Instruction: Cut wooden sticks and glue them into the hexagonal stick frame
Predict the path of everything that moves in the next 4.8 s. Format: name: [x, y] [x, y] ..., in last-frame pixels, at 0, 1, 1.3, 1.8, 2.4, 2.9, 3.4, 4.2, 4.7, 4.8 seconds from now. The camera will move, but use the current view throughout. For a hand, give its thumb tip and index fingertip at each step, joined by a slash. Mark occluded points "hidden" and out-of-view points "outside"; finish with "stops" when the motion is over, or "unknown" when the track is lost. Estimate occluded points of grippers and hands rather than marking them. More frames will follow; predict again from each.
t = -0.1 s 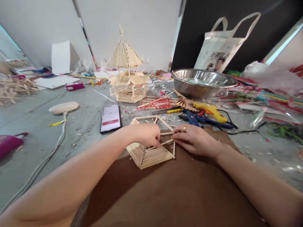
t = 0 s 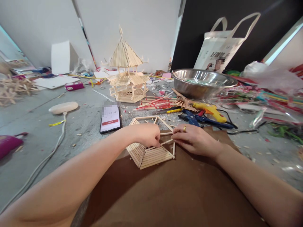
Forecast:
long wooden stick: [167, 142] [174, 99] [177, 92] [164, 82] [176, 80] [195, 91] [182, 81] [203, 94] [206, 96] [206, 95]
blue cutting pliers: [191, 118] [200, 127] [200, 121] [201, 100] [206, 101] [209, 101] [187, 114] [180, 122] stops
left hand: [160, 146]/[154, 148] [161, 114]/[157, 119] [163, 112]/[159, 117] [159, 105]/[158, 110] [166, 109]/[165, 113] [175, 117]/[173, 122] [166, 109]/[164, 115] [169, 119]/[167, 125] [167, 118]/[163, 126] [167, 119]/[163, 126]
right hand: [177, 141]/[171, 140] [193, 127]/[205, 131] [195, 124]/[203, 129] [201, 111]/[202, 115] [199, 113]/[202, 123] [196, 120]/[192, 119] [187, 125]/[188, 107] [184, 132]/[180, 115] [184, 132]/[181, 118] [185, 133]/[181, 118]

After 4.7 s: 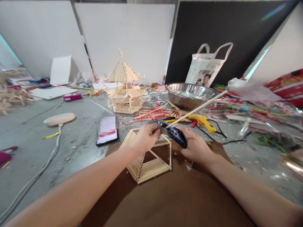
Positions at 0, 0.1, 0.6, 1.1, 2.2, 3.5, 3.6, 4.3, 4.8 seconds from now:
long wooden stick: [194, 111] [195, 111] [186, 108] [176, 110] hidden hidden hidden hidden hidden
short wooden stick piece: hidden hidden hidden hidden [155, 132] [155, 156] [154, 156] [150, 159] [150, 159]
blue cutting pliers: [174, 134] [174, 134] [173, 133] [171, 134] [178, 125] [175, 132] [174, 133] [170, 137] [169, 138]
left hand: [162, 131]/[158, 138] [162, 131]/[158, 138] [163, 128]/[158, 138] [161, 130]/[158, 139] [159, 127]/[157, 127] [155, 159]/[154, 158] [154, 159]/[153, 158] stops
right hand: [179, 143]/[175, 129] [179, 143]/[175, 129] [179, 144]/[175, 132] [177, 145]/[177, 144] [179, 135]/[181, 125] [175, 143]/[171, 132] [176, 143]/[171, 131] [177, 147]/[169, 133] [176, 148]/[168, 133]

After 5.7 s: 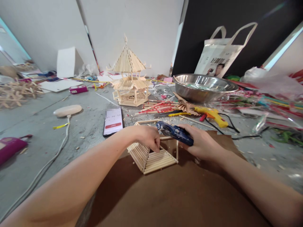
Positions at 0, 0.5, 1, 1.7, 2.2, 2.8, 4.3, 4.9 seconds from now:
short wooden stick piece: [157, 151] [157, 152] [162, 121] [164, 120] [164, 121] [164, 122] [157, 153] [156, 152]
blue cutting pliers: [176, 132] [175, 133] [183, 123] stops
left hand: [158, 152]/[158, 151] [159, 150]/[158, 150] [167, 126]/[168, 127] [168, 124]/[167, 124] [169, 125]/[170, 125] [169, 127]/[169, 127] [160, 152]/[156, 152] [159, 153]/[155, 153]
right hand: [183, 142]/[175, 128] [183, 142]/[175, 127] [187, 136]/[183, 119] [187, 136]/[182, 119] [190, 137]/[183, 122] [189, 137]/[184, 127] [182, 132]/[188, 120] [182, 132]/[188, 119]

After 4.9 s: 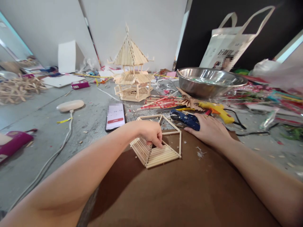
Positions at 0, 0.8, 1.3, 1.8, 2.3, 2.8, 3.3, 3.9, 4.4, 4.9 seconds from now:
short wooden stick piece: [159, 148] [158, 148] [158, 148] [164, 122] [159, 108] [161, 109] [162, 110] [162, 110] [163, 109] [167, 115]
blue cutting pliers: [188, 120] [190, 122] [196, 129] stops
yellow hot glue gun: hidden hidden [214, 107] [239, 88] [207, 112] [198, 124] [197, 124] [198, 123] [201, 121] [204, 116]
left hand: [162, 148]/[158, 148] [163, 148]/[156, 149] [163, 148]/[159, 149] [168, 119]/[165, 123] [160, 105]/[158, 108] [162, 105]/[160, 110] [162, 106]/[161, 110] [163, 106]/[161, 110] [164, 107]/[162, 112] [171, 114]/[167, 119]
right hand: [186, 128]/[192, 115] [187, 128]/[193, 117] [223, 109]/[224, 108] [240, 100]/[235, 99] [196, 119]/[197, 121] [185, 130]/[185, 127] [186, 132]/[183, 128] [187, 129]/[184, 124] [187, 127]/[187, 122] [189, 121]/[186, 115]

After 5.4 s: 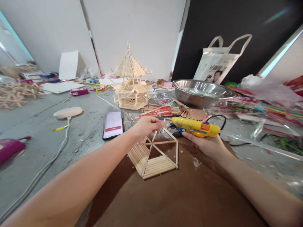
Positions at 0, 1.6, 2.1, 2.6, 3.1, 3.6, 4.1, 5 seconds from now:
short wooden stick piece: [164, 124] [158, 153] [156, 155] stops
yellow hot glue gun: [197, 127] hidden hidden hidden [218, 116] stops
left hand: [167, 124]/[164, 128] [160, 152]/[158, 153] [159, 155]/[156, 154] stops

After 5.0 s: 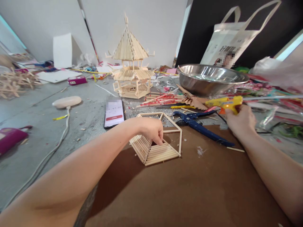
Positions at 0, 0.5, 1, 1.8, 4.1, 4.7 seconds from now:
yellow hot glue gun: [227, 102] [227, 103] [227, 102] [227, 102] [221, 107] [220, 107]
left hand: [161, 145]/[160, 144] [161, 144]/[159, 143] [161, 144]/[159, 144] [161, 144]/[159, 143] [162, 118]/[160, 119] [161, 117]/[160, 119]
right hand: [226, 111]/[233, 107] [226, 111]/[233, 107] [225, 111]/[233, 107] [225, 110]/[234, 107] [216, 111]/[225, 113] [203, 118]/[201, 120]

